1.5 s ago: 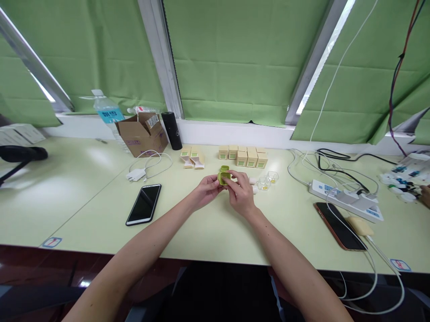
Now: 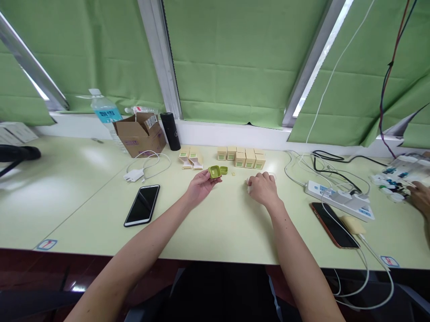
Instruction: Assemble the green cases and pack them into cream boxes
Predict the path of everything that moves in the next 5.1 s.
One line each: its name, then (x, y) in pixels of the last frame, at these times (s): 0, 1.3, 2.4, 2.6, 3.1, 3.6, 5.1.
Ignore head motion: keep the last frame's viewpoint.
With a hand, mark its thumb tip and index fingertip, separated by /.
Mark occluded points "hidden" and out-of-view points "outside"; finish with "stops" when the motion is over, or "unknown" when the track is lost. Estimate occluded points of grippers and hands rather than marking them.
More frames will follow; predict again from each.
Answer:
green hinged case: (216, 172) (223, 177) stops
small white round insert: (249, 189) (229, 179) (232, 178) (232, 178) (231, 179) (231, 179) (225, 181)
left hand: (211, 173)/(216, 173) (223, 180)/(223, 172) (228, 183)/(225, 173) (227, 181)/(225, 173) (225, 179)/(226, 171) (230, 187)/(227, 172) (225, 180)/(228, 177)
right hand: (255, 189)/(250, 186) (228, 177)/(228, 176) (230, 175)/(230, 176) (229, 176)/(230, 177) (230, 176)/(229, 176) (229, 176)/(228, 177) (228, 184)/(222, 175)

